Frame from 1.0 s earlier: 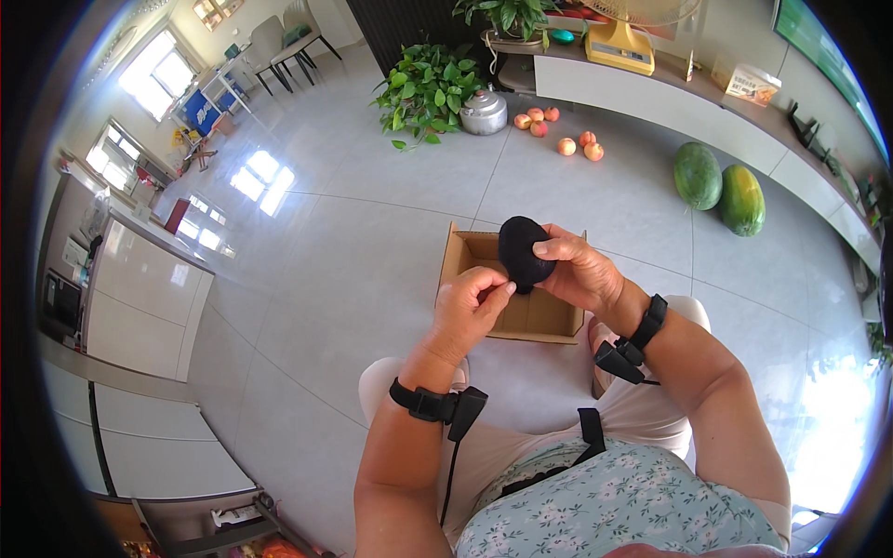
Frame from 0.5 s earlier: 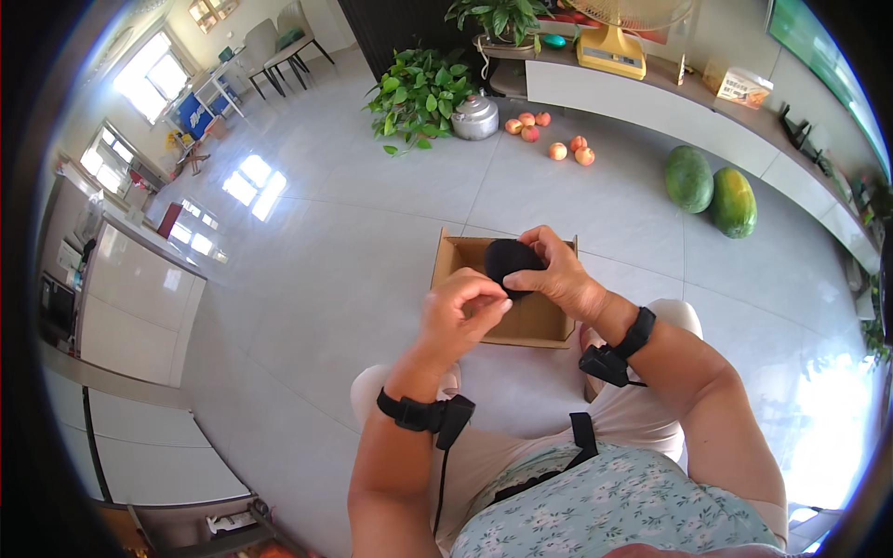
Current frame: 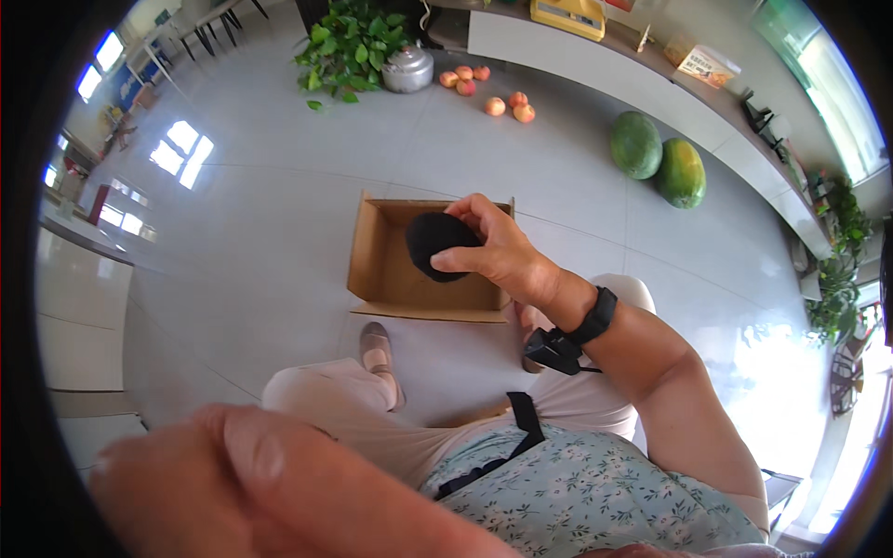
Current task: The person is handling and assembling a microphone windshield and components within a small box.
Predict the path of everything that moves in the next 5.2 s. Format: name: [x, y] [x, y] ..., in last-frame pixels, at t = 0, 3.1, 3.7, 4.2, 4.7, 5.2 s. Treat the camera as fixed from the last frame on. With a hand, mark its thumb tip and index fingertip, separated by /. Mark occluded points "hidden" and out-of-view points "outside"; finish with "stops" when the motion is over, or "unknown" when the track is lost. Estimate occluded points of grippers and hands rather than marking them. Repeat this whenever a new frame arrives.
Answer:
black yarn ball: [441, 246] [432, 263] [445, 259] [441, 264] [451, 276] [449, 263]
right hand: [436, 260]/[446, 219] [428, 278]/[434, 237] [439, 272]/[440, 236] [440, 276]/[441, 236] [448, 285]/[446, 246] [448, 273]/[448, 236]

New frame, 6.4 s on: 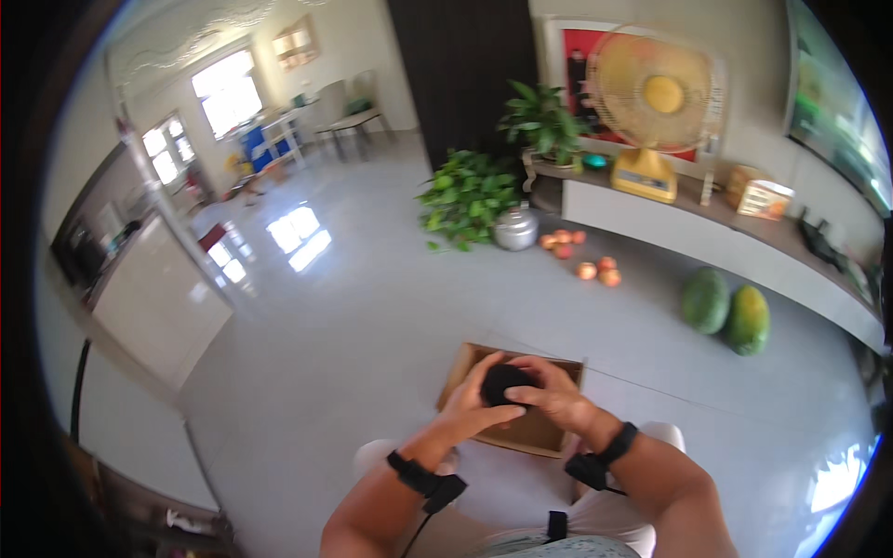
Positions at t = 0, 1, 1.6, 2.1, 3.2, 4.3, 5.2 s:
black yarn ball: [508, 388] [518, 387] [516, 383] [537, 360] [501, 412] [544, 339] [494, 403]
left hand: [517, 408]/[502, 361] [519, 406]/[514, 388] [517, 401]/[512, 389] [516, 407]/[516, 407] [488, 380]/[487, 387] [504, 402]/[502, 403] [476, 373]/[476, 380]
right hand: [510, 393]/[508, 368] [516, 387]/[515, 374] [523, 381]/[512, 372] [535, 356]/[538, 352] [513, 422]/[494, 397] [529, 352]/[551, 324] [504, 419]/[483, 378]

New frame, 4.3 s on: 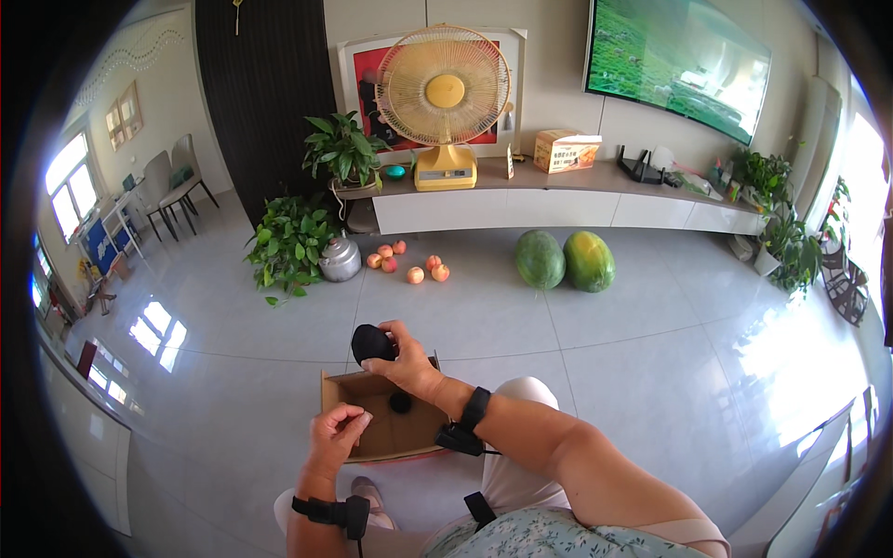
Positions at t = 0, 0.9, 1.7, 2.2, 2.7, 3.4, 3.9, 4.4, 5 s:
black yarn ball: [374, 347] [355, 420] [361, 405] [367, 428] [357, 410] [365, 374] [371, 416] [374, 428] [372, 434]
left hand: [366, 416]/[365, 418] [331, 401]/[335, 407] [349, 414]/[345, 413] [347, 408]/[343, 410] [341, 400]/[341, 403] [374, 418]/[371, 416] [349, 406]/[344, 407] stops
right hand: [365, 363]/[376, 331] [370, 430]/[336, 402] [368, 423]/[349, 388] [375, 432]/[348, 414] [372, 410]/[347, 387] [364, 386]/[368, 350] [373, 420]/[357, 397] [376, 429]/[357, 415] [381, 430]/[351, 420]

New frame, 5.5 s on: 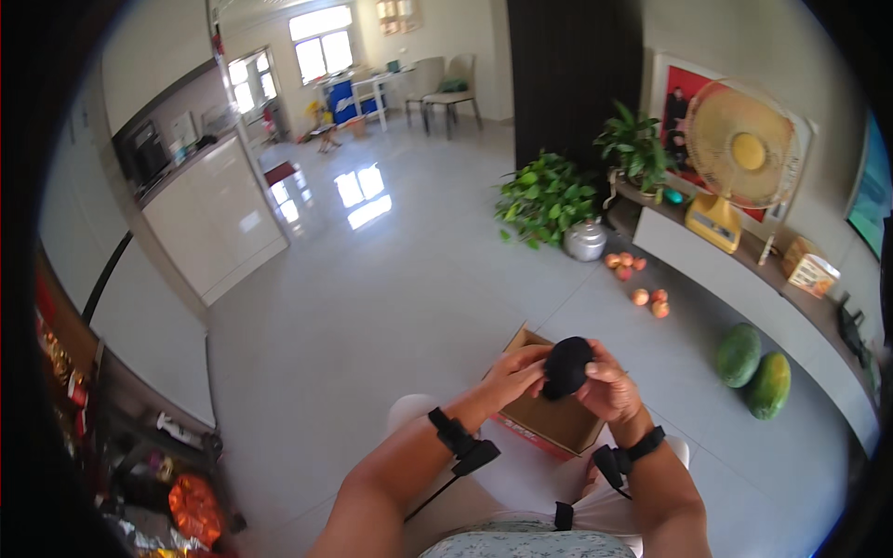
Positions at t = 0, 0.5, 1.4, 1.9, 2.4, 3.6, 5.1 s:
black yarn ball: [567, 367] [566, 358] [592, 348] [553, 389] [565, 367] [554, 388] [550, 389]
left hand: [548, 363]/[558, 356] [558, 383]/[559, 366] [553, 391]/[549, 387] [542, 365]/[543, 368] [546, 374]/[548, 377] [546, 366]/[547, 371] [542, 359]/[542, 361]
right hand: [591, 367]/[578, 341] [576, 366]/[582, 330] [585, 359]/[605, 329] [558, 405]/[556, 364] [579, 376]/[580, 344] [568, 404]/[565, 361] [566, 404]/[561, 361]

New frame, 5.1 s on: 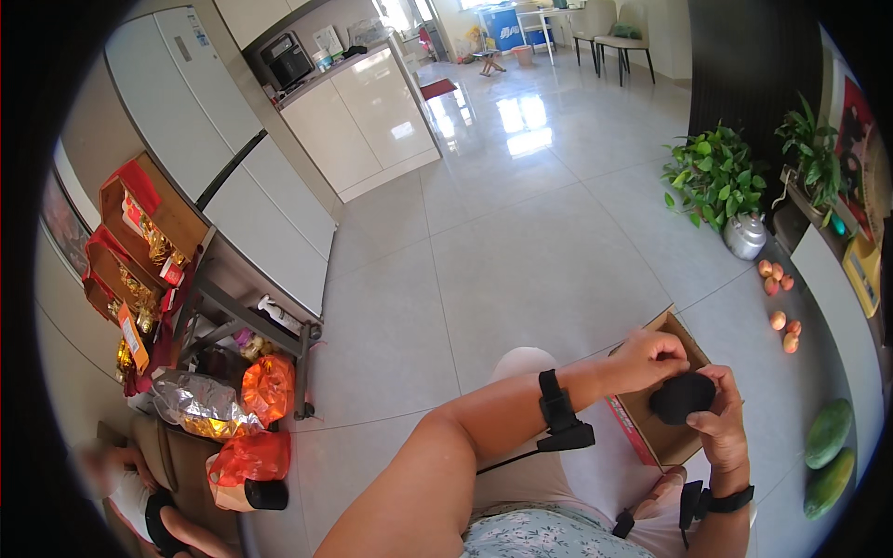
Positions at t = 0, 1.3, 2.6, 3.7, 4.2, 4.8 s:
black yarn ball: [682, 398] [714, 376] [715, 372] [718, 378] [676, 414] [712, 392]
left hand: [687, 359]/[685, 361] [690, 398]/[685, 398] [689, 387]/[693, 381] [686, 406]/[684, 403] [686, 401]/[678, 392] [691, 379]/[685, 382]
right hand: [690, 421]/[704, 371] [709, 395]/[734, 357] [731, 386]/[736, 356] [716, 384]/[732, 360] [672, 434]/[676, 392] [720, 419]/[722, 362]

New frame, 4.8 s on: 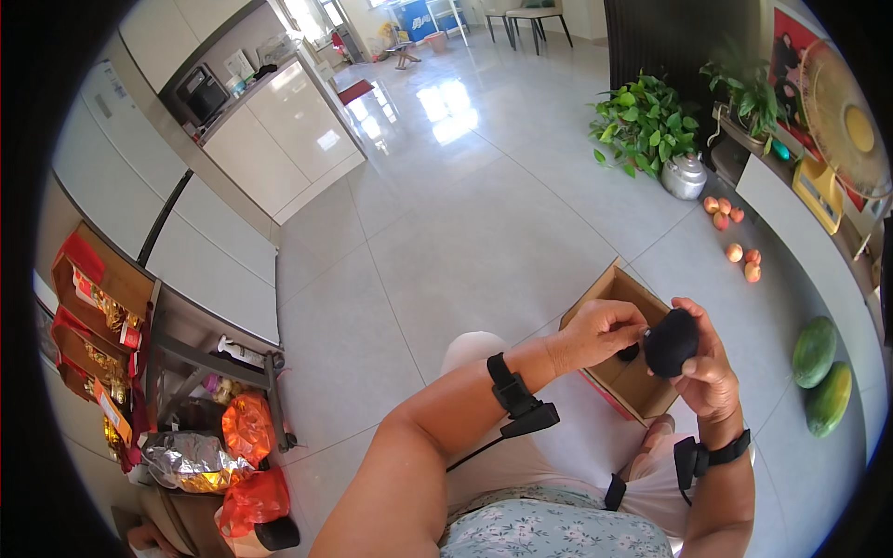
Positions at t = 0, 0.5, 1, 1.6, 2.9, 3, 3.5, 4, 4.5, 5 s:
black yarn ball: [671, 343] [707, 315] [645, 358] [651, 351] [640, 359] [637, 360] [657, 338] [667, 325] [642, 352] [644, 371]
left hand: [646, 333]/[642, 336] [647, 376]/[645, 372] [642, 327]/[637, 328] [640, 323]/[640, 329] [632, 332]/[629, 333] [631, 325]/[628, 326] [618, 326]/[618, 330] [629, 372]/[629, 369] [619, 356]/[615, 347] [624, 327]/[621, 332]
right hand: [685, 370]/[675, 310] [711, 323]/[722, 300] [649, 388]/[653, 331] [663, 373]/[664, 315] [637, 377]/[639, 332] [639, 379]/[639, 333] [672, 347]/[665, 312] [657, 336]/[680, 306] [634, 365]/[645, 329] [662, 375]/[638, 339]

